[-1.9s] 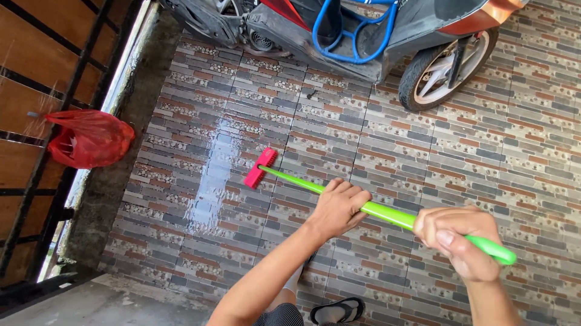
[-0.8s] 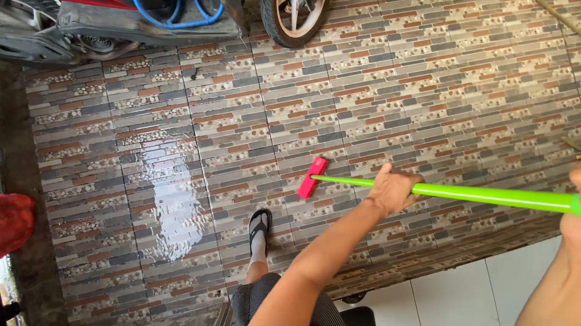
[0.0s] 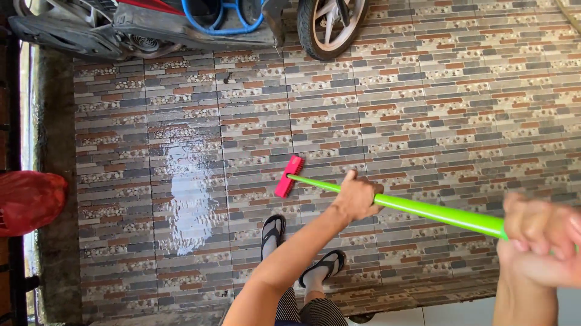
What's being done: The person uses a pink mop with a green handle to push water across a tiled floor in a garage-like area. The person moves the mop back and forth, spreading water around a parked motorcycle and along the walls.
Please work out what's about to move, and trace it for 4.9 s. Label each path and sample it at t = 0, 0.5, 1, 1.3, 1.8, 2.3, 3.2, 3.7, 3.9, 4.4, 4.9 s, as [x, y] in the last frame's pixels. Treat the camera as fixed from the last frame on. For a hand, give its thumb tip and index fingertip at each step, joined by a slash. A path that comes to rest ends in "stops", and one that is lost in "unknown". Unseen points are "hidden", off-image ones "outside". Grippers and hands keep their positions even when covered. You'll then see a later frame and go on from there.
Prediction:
pink mop with green handle: [332, 187] [242, 138] [230, 163] [233, 184] [273, 201] outside [501, 233] outside outside outside outside
left hand: [381, 203]/[371, 206] [283, 165]/[279, 161] [276, 189]/[272, 194] [289, 201]/[285, 204] [319, 225]/[314, 225] outside [517, 266]/[512, 263] outside outside outside outside
right hand: [569, 227]/[556, 254] [305, 171]/[303, 190] [282, 215]/[283, 234] [320, 218]/[318, 241] [367, 249]/[360, 271] outside outside outside unknown

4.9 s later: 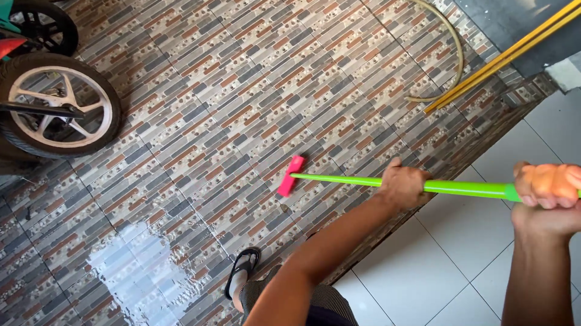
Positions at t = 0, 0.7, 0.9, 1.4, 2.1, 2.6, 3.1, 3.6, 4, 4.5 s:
pink mop with green handle: [369, 182] [357, 186] [409, 176] [306, 122] [450, 114] [456, 109] [507, 98] [411, 121] [396, 160] [354, 184]
left hand: [428, 196]/[426, 191] [411, 200]/[418, 187] [477, 196]/[469, 199] [336, 151]/[339, 146] [509, 131]/[499, 134] [488, 124]/[485, 122] [555, 105]/[547, 106] [422, 123]/[420, 127] [418, 155]/[412, 157] [386, 154]/[379, 171]
right hand: [568, 178]/[569, 202] [534, 187]/[528, 214] outside [395, 133]/[390, 149] outside outside outside [533, 70]/[516, 71] [499, 114]/[500, 130] [466, 147]/[474, 154]

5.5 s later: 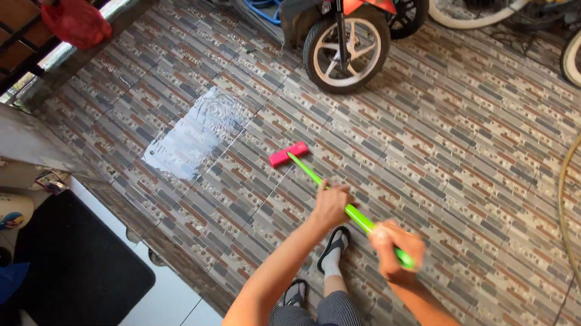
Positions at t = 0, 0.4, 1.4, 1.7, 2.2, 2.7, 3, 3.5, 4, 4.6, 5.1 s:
pink mop with green handle: [316, 178] [332, 115] [324, 89] [331, 88] [248, 49] [195, 60] [181, 44] [168, 39] [154, 43] [120, 46] [31, 54]
left hand: [352, 210]/[351, 202] [366, 139]/[370, 131] [360, 121]/[363, 111] [377, 112]/[370, 113] [301, 72]/[300, 73] [228, 89]/[229, 82] [237, 64]/[234, 67] [206, 65]/[203, 57] [201, 67]/[198, 57] [179, 57]/[178, 63] [105, 67]/[103, 69]
right hand: [379, 230]/[370, 246] [406, 127]/[412, 143] [390, 93]/[394, 115] [430, 77]/[407, 108] [309, 22]/[311, 42] [223, 66]/[228, 78] [209, 12]/[222, 36] [195, 30]/[203, 38] [185, 8]/[199, 19] outside/[158, 2] [33, 1]/[59, 18]

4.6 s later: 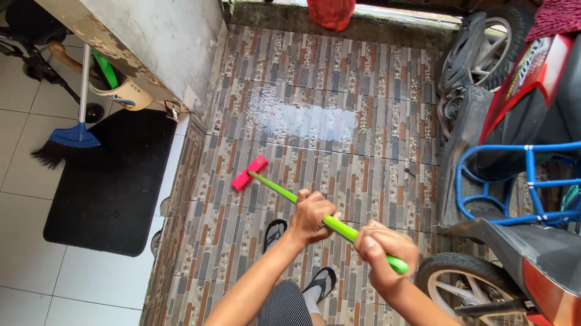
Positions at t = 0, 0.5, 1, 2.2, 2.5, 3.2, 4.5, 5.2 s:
pink mop with green handle: [290, 196] [219, 119] [208, 82] [352, 42] [351, 32] [372, 15] outside outside
left hand: [335, 216]/[328, 221] [269, 149]/[265, 150] [247, 112]/[242, 109] [384, 90]/[384, 84] [357, 72]/[362, 64] [374, 62]/[380, 52] outside outside/[255, 3]
right hand: [365, 237]/[365, 267] [252, 127]/[258, 157] [221, 104]/[229, 121] [416, 27]/[410, 58] [376, 39]/[377, 55] [384, 29]/[381, 38] outside outside

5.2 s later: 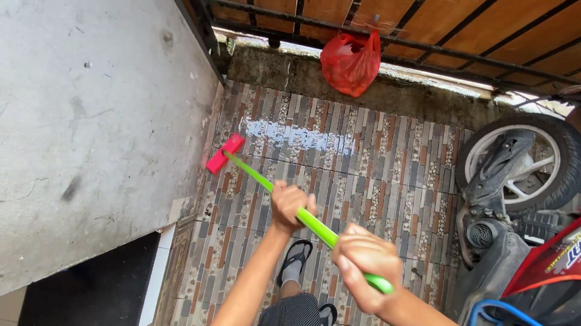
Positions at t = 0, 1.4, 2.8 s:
pink mop with green handle: [266, 184] [293, 176] [159, 212]
left hand: [308, 196]/[304, 213] [352, 154]/[340, 155] outside
right hand: [340, 259]/[346, 278] [416, 175]/[432, 207] [138, 221]/[139, 214]

